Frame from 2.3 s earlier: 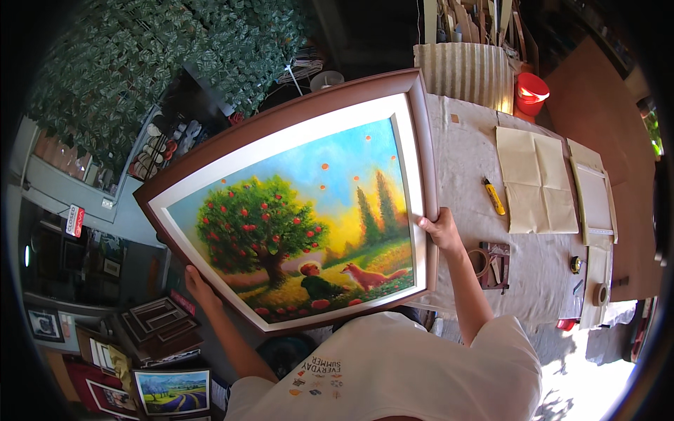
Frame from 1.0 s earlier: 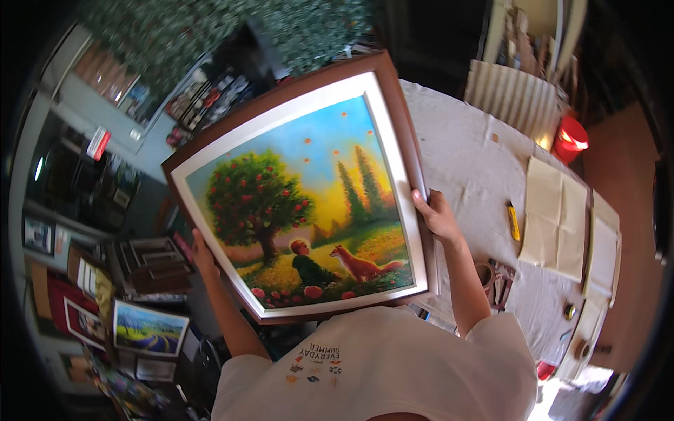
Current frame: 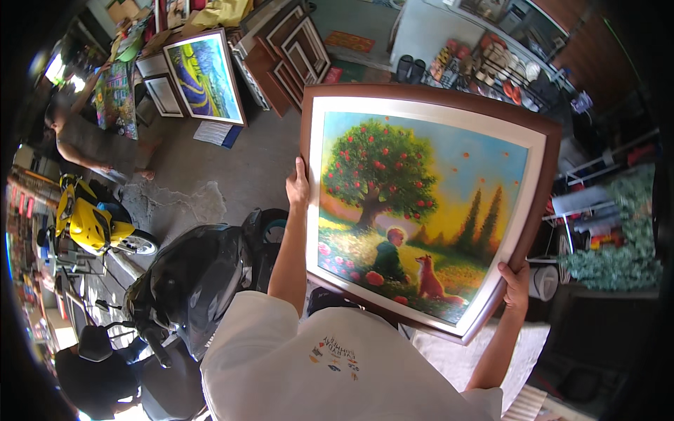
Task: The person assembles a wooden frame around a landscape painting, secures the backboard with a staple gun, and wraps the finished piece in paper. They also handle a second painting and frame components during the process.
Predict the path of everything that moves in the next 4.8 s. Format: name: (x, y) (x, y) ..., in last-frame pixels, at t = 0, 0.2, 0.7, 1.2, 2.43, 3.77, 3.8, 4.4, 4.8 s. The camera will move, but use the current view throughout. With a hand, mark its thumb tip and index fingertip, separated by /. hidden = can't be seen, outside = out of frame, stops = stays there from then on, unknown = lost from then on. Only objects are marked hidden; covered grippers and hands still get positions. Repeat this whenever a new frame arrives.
brown-framed painting of a tree, child and fox: (416, 210) (421, 197) (423, 105) (375, 33) outside outside outside outside outside
left hand: (298, 159)/(305, 172) (293, 171)/(311, 173) (296, 113)/(309, 108) (273, 76)/(284, 76) (328, 25)/(331, 27) (317, 1)/(319, 3) (318, 2)/(320, 5) outside outside
right hand: (501, 262)/(502, 259) (511, 255)/(519, 246) (518, 161)/(530, 166) (456, 36)/(450, 32) outside outside outside outside outside

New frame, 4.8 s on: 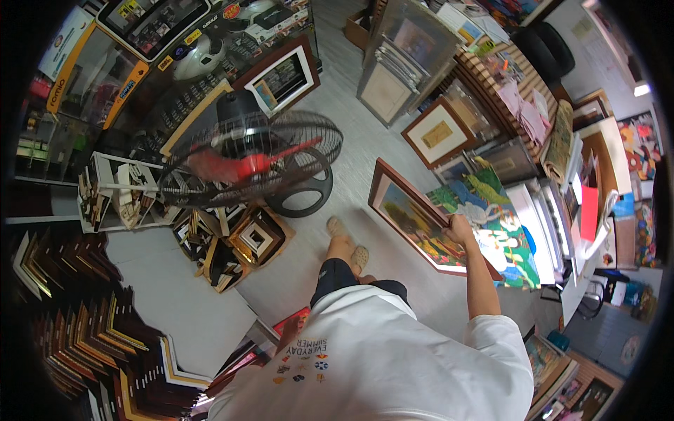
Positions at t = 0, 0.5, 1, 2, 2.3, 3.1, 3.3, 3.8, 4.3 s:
brown-framed painting of a tree, child and fox: (421, 221) (397, 117) (377, 74) (383, 69) (378, 57) (372, 83) (372, 83) hidden hidden
left hand: (299, 313)/(302, 317) (312, 288)/(318, 291) (374, 297)/(379, 300) (412, 282)/(417, 286) (416, 281)/(419, 283) (408, 290)/(412, 288) (387, 305)/(392, 300) (360, 355)/(365, 348) (309, 412)/(310, 408)
right hand: (443, 230)/(448, 226) (423, 133)/(426, 130) (399, 86)/(406, 86) (403, 70)/(407, 71) (408, 59)/(411, 57) (372, 167)/(373, 164) (350, 196)/(351, 193) (268, 299)/(270, 293) outside

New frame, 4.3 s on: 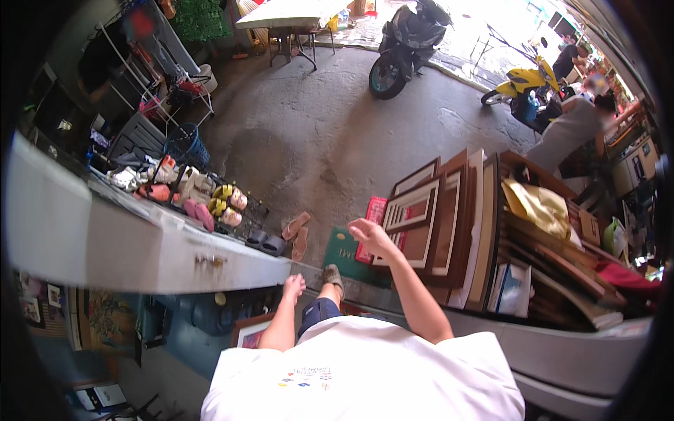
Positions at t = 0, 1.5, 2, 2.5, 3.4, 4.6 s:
flat creased kraft paper package: hidden (291, 1) (291, 1) (291, 1) (296, 1) (315, 4)
left hand: (300, 274)/(303, 278) (326, 55)/(327, 58) (312, 32)/(311, 35) (312, 4)/(304, 4) (308, 3)/(306, 2) (338, 8)/(332, 6)
right hand: (352, 229)/(351, 227) (393, 82)/(392, 86) (367, 19)/(366, 22) (353, 2)/(352, 4) outside outside

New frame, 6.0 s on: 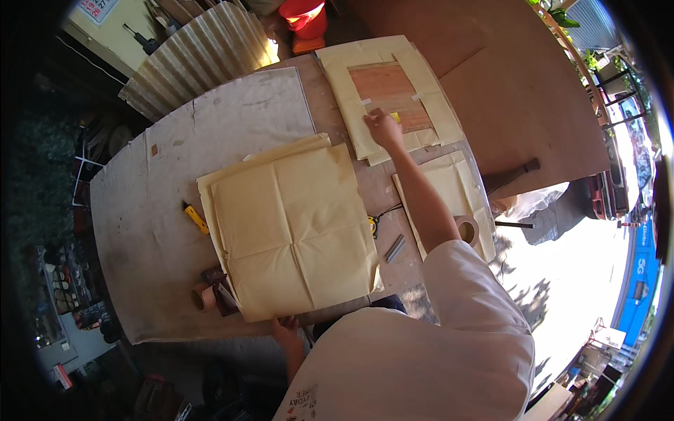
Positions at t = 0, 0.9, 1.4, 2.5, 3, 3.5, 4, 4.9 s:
white canvas wrapped in kraft paper: (293, 237) (274, 238) stops
paper-wrapped plywood panel with yellow note: (390, 98) (397, 97) (374, 105) outside (151, 400) (136, 334) (133, 318) (138, 317)
left hand: (272, 316)/(279, 314) (357, 127)/(353, 131) (342, 176)/(328, 160) outside/(205, 417) (175, 411)/(174, 402) (137, 337)/(143, 330) (138, 321)/(136, 318) (147, 316)/(145, 315)
right hand: (364, 117)/(372, 115) (448, 117)/(457, 122) (445, 106)/(437, 107) (165, 382)/(156, 384) (163, 365)/(159, 372) (161, 318)/(158, 318) (169, 308)/(165, 308) (167, 309)/(164, 307)

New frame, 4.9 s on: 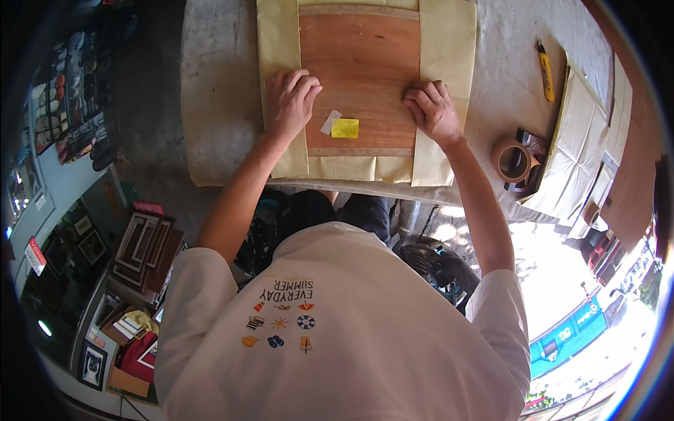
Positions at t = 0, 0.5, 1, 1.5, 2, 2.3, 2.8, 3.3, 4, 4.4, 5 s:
left hand: (318, 87)/(317, 81) (316, 87)/(316, 83) (313, 87)/(315, 81) (311, 88)/(316, 82) (313, 88)/(315, 84) (306, 85)/(308, 77) (306, 101)/(315, 71) (288, 77)/(285, 49) (279, 70)/(280, 47) stops
right hand: (408, 101)/(409, 95) (408, 100)/(410, 94) (408, 100)/(409, 92) (410, 101)/(410, 93) (411, 100)/(414, 97) (419, 97)/(413, 92) (452, 96)/(450, 93) (334, 104)/(333, 92) (329, 89)/(327, 83) (333, 90)/(327, 85) (320, 89)/(317, 82)

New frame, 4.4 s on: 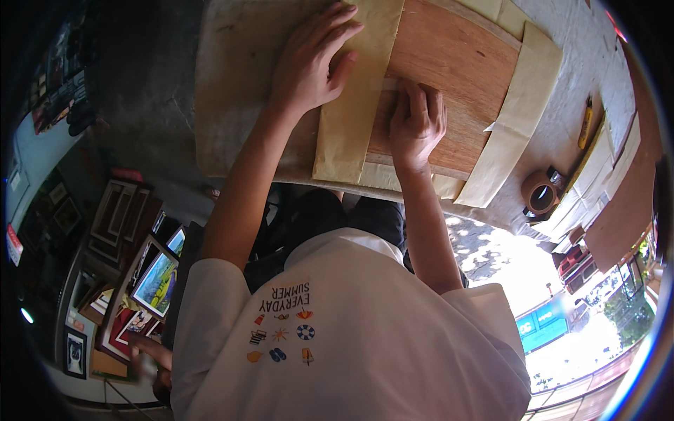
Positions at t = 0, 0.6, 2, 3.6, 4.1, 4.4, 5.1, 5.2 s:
paper-wrapped plywood panel with yellow note: (448, 93) (446, 89) (436, 89) stops
left hand: (354, 50)/(370, 24) (354, 52)/(369, 24) (360, 81)/(372, 71) (369, 76)/(372, 71) (383, 73)/(373, 66) (384, 74)/(374, 66) (356, 88)/(325, 92) (338, 106)/(309, 100)
right hand: (407, 90)/(405, 85) (395, 86)/(397, 78) (419, 89)/(424, 84) (376, 90)/(364, 93) (377, 90)/(366, 89) (376, 90)/(367, 90) (320, 135)/(331, 114) (354, 156)/(364, 136)

